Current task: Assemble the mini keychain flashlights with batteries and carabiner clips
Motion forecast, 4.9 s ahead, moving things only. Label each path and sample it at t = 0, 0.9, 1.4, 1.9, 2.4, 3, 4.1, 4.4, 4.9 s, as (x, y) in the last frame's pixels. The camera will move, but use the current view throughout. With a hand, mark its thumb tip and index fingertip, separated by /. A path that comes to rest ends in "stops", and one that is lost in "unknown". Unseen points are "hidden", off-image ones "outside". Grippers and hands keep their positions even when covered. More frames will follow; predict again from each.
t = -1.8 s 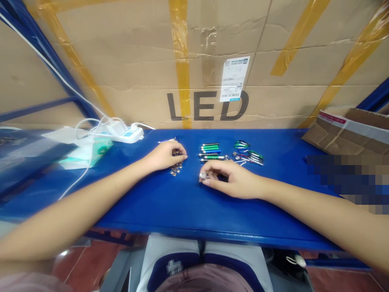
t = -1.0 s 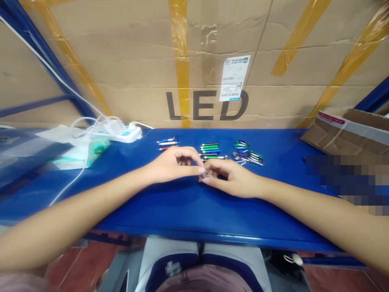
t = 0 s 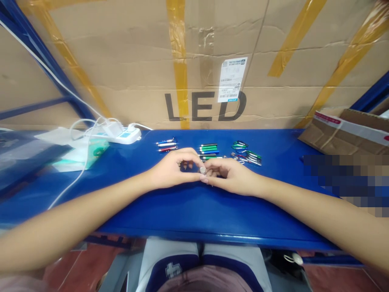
silver mini flashlight: (203, 173) (203, 171) (204, 174) (197, 176) (202, 171) (203, 173) (198, 180) (202, 175) (205, 170)
silver flashlight end cap: hidden (216, 152) (209, 172) (209, 176) (210, 171) (208, 171) (210, 172) (211, 169) (211, 168)
left hand: (205, 178)/(204, 171) (209, 172)/(209, 168) (211, 174)/(207, 177) (208, 177)/(206, 182) (204, 175)/(209, 175) (208, 175)/(208, 183) (212, 174)/(212, 180) (213, 170)/(211, 179) (215, 170)/(209, 175)
right hand: (201, 180)/(200, 177) (218, 150)/(222, 157) (212, 175)/(216, 179) (209, 178)/(221, 184) (206, 172)/(213, 177) (208, 169)/(220, 184) (212, 171)/(217, 181) (214, 167)/(219, 178) (213, 167)/(220, 178)

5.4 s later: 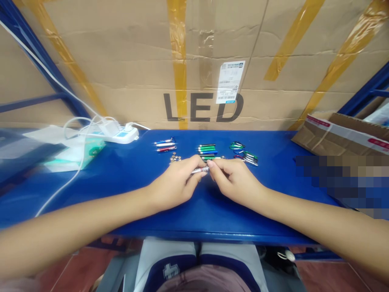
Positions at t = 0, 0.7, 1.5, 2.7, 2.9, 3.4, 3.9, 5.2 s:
silver mini flashlight: (200, 170) (201, 168) (203, 182) (160, 137) (165, 141) hidden hidden hidden
black mini flashlight: (206, 161) (206, 161) (206, 161) (208, 161) (208, 161) (208, 162) (211, 160) (204, 176)
silver flashlight end cap: (208, 169) (207, 166) (209, 183) hidden hidden hidden hidden hidden
left hand: (203, 173)/(204, 175) (202, 171)/(206, 169) (210, 182)/(204, 190) (168, 136)/(167, 136) (172, 142)/(171, 142) (175, 146)/(174, 144) (171, 151)/(175, 150) (173, 154)/(174, 153)
right hand: (207, 163)/(219, 180) (205, 162)/(216, 174) (217, 179)/(218, 193) (212, 164)/(210, 164) (213, 166)/(210, 162) (213, 163)/(211, 163) (210, 158)/(210, 157) (201, 183)/(198, 182)

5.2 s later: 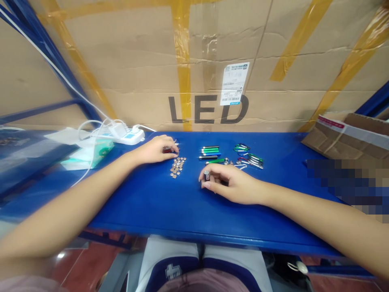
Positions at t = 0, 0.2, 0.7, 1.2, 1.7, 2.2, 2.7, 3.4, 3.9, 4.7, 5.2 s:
button cell battery: hidden (178, 154) (201, 165) (204, 173) (204, 173) (205, 181) (205, 181) (206, 181) (205, 177) hidden hidden
button cell battery: hidden hidden hidden hidden hidden hidden hidden (176, 158) (196, 164) (206, 176) (205, 177)
left hand: (177, 155)/(178, 154) (178, 154)/(177, 154) (201, 167)/(200, 164) (203, 174)/(206, 170) (203, 174)/(205, 170) (184, 159)/(183, 159) (173, 156)/(176, 157) (171, 158)/(174, 159) (196, 166)/(196, 162) (204, 180)/(209, 176) (203, 171)/(204, 170)

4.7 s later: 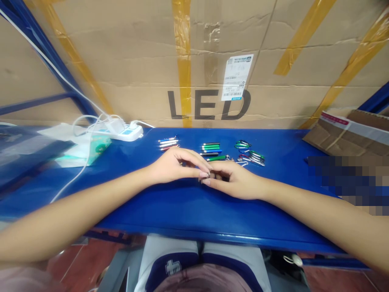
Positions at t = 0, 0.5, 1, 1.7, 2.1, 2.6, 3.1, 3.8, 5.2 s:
black mini flashlight: (205, 177) (206, 176) (207, 178) (207, 179) (206, 178) (206, 176) (207, 176) (208, 173) (198, 162)
button cell battery: hidden hidden hidden (178, 155) (188, 150) (207, 174) (207, 173) (208, 171) hidden
left hand: (205, 177)/(210, 174) (204, 169)/(205, 167) (179, 152)/(181, 152) (174, 155)/(178, 155) (188, 150)/(186, 148) (205, 177)/(207, 172) (204, 176)/(209, 173) (206, 177)/(212, 169) (211, 165)/(210, 169)
right hand: (203, 183)/(201, 182) (204, 184)/(199, 183) (204, 184)/(200, 184) (204, 185)/(200, 185) (203, 184)/(200, 185) (202, 183)/(203, 185) (203, 182)/(202, 182) (203, 182)/(204, 182) (220, 152)/(220, 153)

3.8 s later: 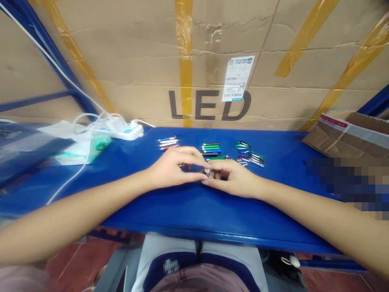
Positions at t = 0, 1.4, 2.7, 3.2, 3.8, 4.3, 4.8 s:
black mini flashlight: (208, 173) (198, 162) (197, 167) (201, 168) (207, 172) (206, 175) (203, 187)
flashlight end cap: hidden (219, 150) (210, 171) (210, 173) (212, 171) (211, 173) (211, 183)
left hand: (206, 177)/(212, 169) (210, 165)/(210, 169) (214, 175)/(203, 179) (216, 176)/(200, 181) (212, 170)/(211, 183) (214, 173)/(215, 185) (215, 182)/(212, 194)
right hand: (202, 181)/(203, 182) (219, 152)/(219, 154) (211, 176)/(216, 177) (210, 177)/(216, 180) (215, 171)/(218, 180) (216, 173)/(219, 179) (219, 180)/(219, 193)

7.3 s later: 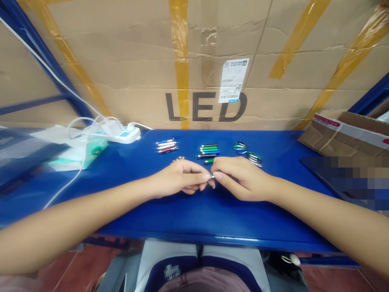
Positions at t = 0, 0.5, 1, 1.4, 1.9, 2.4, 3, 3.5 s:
black mini flashlight: (208, 177) (203, 177) (202, 177) (199, 173) (207, 178) (199, 178) (195, 170) (209, 178)
left hand: (216, 178)/(212, 187) (216, 182)/(212, 190) (207, 179)/(207, 184) (206, 175)/(209, 176) (216, 180)/(209, 188) (209, 180)/(208, 185) (210, 173)/(207, 182) (216, 175)/(216, 188)
right hand: (214, 176)/(216, 184) (216, 178)/(219, 189) (210, 173)/(221, 188) (203, 163)/(213, 181) (215, 177)/(217, 187) (207, 172)/(215, 186) (210, 170)/(216, 180) (214, 175)/(218, 185)

